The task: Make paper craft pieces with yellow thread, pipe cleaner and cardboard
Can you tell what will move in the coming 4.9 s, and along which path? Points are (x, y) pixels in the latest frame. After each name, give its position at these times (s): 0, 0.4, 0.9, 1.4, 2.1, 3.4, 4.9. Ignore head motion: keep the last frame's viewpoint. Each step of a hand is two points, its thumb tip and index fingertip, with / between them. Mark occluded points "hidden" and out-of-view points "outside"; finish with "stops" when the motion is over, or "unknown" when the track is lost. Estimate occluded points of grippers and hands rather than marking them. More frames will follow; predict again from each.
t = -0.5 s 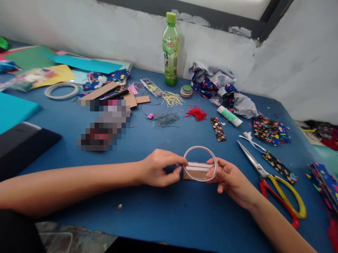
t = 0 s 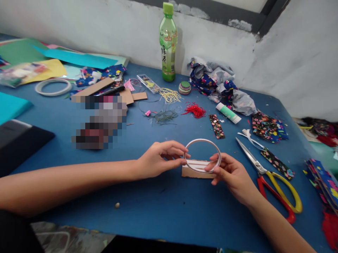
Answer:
white double-sided tape roll: (202, 156) (208, 155) (204, 169) (206, 166) (203, 162) (200, 165) (207, 177)
left hand: (184, 162)/(186, 152) (185, 159)/(185, 151) (185, 168)/(187, 169) (185, 172)/(187, 167) (184, 167)/(185, 169) (186, 174)/(189, 169) (183, 171)/(186, 173)
right hand: (211, 166)/(210, 159) (220, 164)/(219, 149) (228, 174)/(213, 167) (225, 174)/(223, 159) (217, 170)/(217, 153) (213, 176)/(214, 157) (229, 186)/(217, 178)

